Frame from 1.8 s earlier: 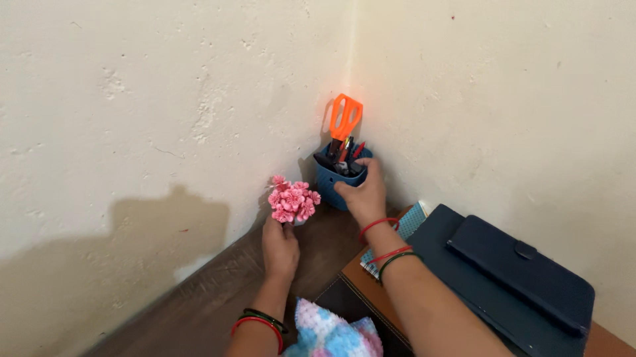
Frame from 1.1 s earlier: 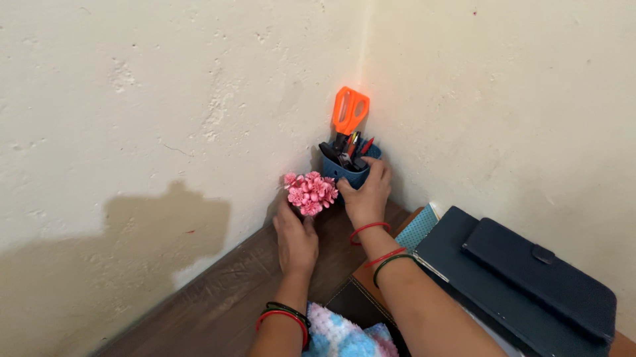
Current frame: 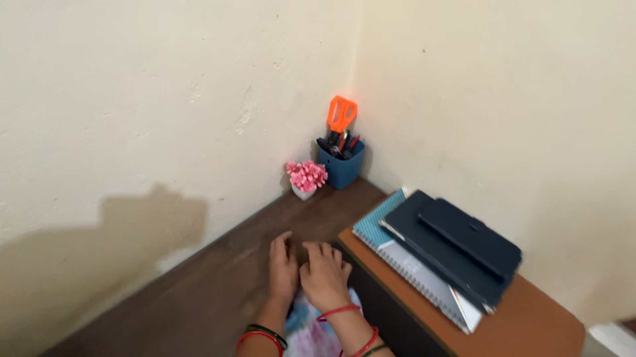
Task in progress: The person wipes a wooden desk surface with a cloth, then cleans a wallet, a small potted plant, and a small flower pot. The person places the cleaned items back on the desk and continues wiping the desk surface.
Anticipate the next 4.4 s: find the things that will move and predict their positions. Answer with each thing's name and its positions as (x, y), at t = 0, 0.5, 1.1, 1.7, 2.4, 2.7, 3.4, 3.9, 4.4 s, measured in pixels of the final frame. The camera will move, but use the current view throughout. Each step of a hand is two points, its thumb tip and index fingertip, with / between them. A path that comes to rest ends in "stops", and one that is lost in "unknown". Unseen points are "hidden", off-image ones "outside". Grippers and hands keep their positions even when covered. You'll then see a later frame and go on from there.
blue, pink and white cloth: (313, 327) outside outside outside hidden hidden hidden hidden hidden
left hand: (291, 247)/(288, 231) (296, 339)/(298, 326) outside outside unknown
right hand: (305, 267)/(306, 242) (309, 350)/(305, 335) outside outside unknown

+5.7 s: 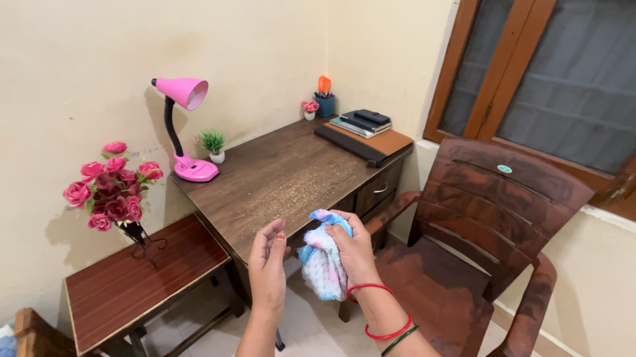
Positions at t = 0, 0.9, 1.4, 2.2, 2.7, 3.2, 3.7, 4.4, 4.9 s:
blue, pink and white cloth: (324, 256) (315, 266) (317, 256) (322, 250) (296, 275) (285, 312) outside outside outside
left hand: (281, 235)/(282, 222) (269, 245)/(273, 232) (277, 235)/(279, 222) (281, 231)/(284, 220) (262, 251)/(271, 239) (253, 283)/(266, 269) (256, 352)/(272, 329) outside outside
right hand: (328, 226)/(328, 214) (320, 235)/(321, 223) (321, 226)/(322, 215) (330, 222)/(331, 212) (307, 246)/(313, 235) (298, 282)/(304, 267) (310, 352)/(319, 332) outside outside

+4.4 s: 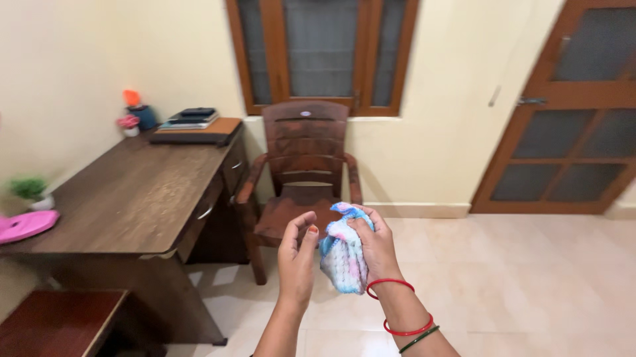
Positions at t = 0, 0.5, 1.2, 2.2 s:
blue, pink and white cloth: (344, 249) (418, 249) (392, 253) (252, 301)
left hand: (312, 228)/(314, 216) (394, 219)/(397, 206) (362, 223)/(363, 210) (220, 278)/(220, 257)
right hand: (351, 219)/(349, 208) (433, 220)/(432, 209) (400, 222)/(400, 211) (246, 265)/(243, 249)

